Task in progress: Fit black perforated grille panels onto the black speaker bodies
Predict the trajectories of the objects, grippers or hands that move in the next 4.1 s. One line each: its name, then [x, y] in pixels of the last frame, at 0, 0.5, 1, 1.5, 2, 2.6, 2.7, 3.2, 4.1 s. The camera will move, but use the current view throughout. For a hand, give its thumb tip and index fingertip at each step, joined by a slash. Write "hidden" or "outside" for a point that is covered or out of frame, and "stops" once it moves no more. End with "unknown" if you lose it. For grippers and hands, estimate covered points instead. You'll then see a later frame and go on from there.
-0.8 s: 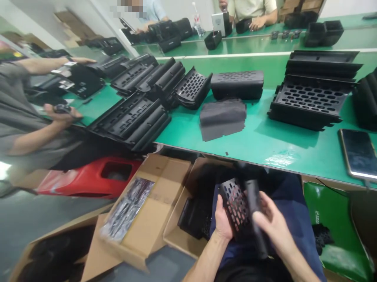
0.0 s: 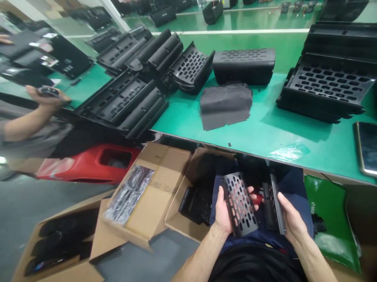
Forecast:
black perforated grille panel: [274, 204] [277, 209] [280, 212] [277, 212] [283, 224] [296, 185] [296, 174] [293, 155] [293, 155]
black perforated grille panel: [240, 204] [239, 207] [237, 210] [237, 210] [235, 209] [235, 210] [236, 209] [237, 214] [266, 225]
left hand: [223, 186]/[243, 183] [222, 187]/[249, 190] [219, 190]/[244, 190] [221, 188]/[246, 192] [220, 188]/[243, 190] [219, 188]/[244, 191] [219, 189]/[242, 190] [221, 190]/[251, 199] [269, 231]/[268, 211]
right hand: [275, 193]/[266, 190] [287, 201]/[271, 201] [291, 202]/[273, 199] [285, 201]/[271, 202] [292, 211]/[279, 210] [320, 196]/[312, 191] [314, 187]/[310, 181] [293, 173]/[295, 172] [287, 204]/[280, 207]

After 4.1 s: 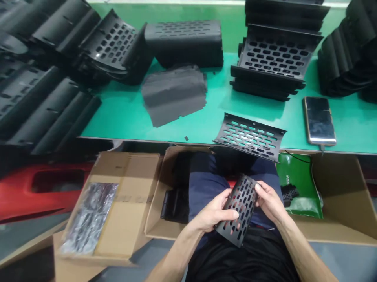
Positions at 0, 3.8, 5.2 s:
black perforated grille panel: [239, 209] [170, 197] [194, 203]
left hand: [239, 214]/[241, 195] [171, 218]/[158, 197] [162, 209]/[173, 207]
right hand: [255, 185]/[252, 189] [213, 175]/[220, 165] [215, 186]/[213, 190]

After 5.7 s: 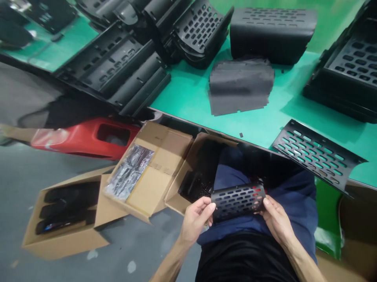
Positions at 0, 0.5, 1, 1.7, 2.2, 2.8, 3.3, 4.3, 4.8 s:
black perforated grille panel: [237, 201] [240, 204] [242, 204] [242, 205] [243, 205] [244, 205] [245, 202] [311, 204] [321, 156]
left hand: [215, 204]/[213, 210] [217, 203]/[214, 206] [218, 201]/[215, 205] [218, 204]/[216, 205] [222, 205]/[219, 205] [223, 207]/[219, 206] [226, 208]/[222, 206] [253, 179]/[276, 184] [275, 150]/[297, 151]
right hand: [264, 198]/[255, 199] [267, 200]/[257, 201] [267, 200]/[258, 201] [267, 201]/[258, 200] [268, 200]/[259, 200] [270, 201]/[263, 194] [272, 201]/[265, 195] unknown

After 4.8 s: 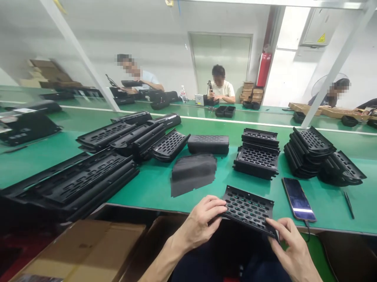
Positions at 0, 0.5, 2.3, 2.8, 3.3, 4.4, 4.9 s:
black perforated grille panel: [247, 210] [245, 196] hidden hidden hidden hidden hidden
left hand: [217, 216]/[228, 211] [223, 207]/[230, 201] outside outside outside outside outside
right hand: [273, 236]/[265, 220] [269, 214]/[265, 206] unknown

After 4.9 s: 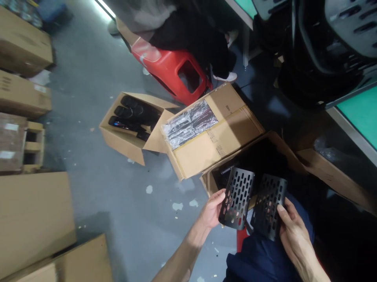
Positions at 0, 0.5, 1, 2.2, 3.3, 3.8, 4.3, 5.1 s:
black perforated grille panel: [269, 206] [261, 205] [285, 224] [287, 232] hidden [291, 243] [285, 231] [282, 222]
black perforated grille panel: [237, 197] [257, 205] hidden hidden hidden hidden hidden hidden
black perforated grille panel: hidden hidden hidden hidden hidden [232, 186] [269, 219] hidden
left hand: [226, 194]/[229, 194] [245, 200]/[247, 200] [235, 161]/[235, 163] [227, 217]/[231, 204] [239, 175]/[235, 173] [219, 195]/[216, 191] [250, 233]/[243, 217] [274, 237]/[265, 237]
right hand: [276, 203]/[277, 196] [273, 202]/[267, 196] [299, 222]/[291, 214] [307, 229]/[296, 217] unknown

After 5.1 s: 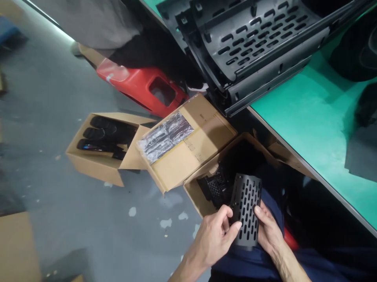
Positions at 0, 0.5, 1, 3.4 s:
black perforated grille panel: [246, 210] [265, 219] [280, 227] hidden
left hand: [239, 224]/[232, 227] [230, 169]/[226, 167] [217, 183]/[218, 185] [355, 251]/[344, 249]

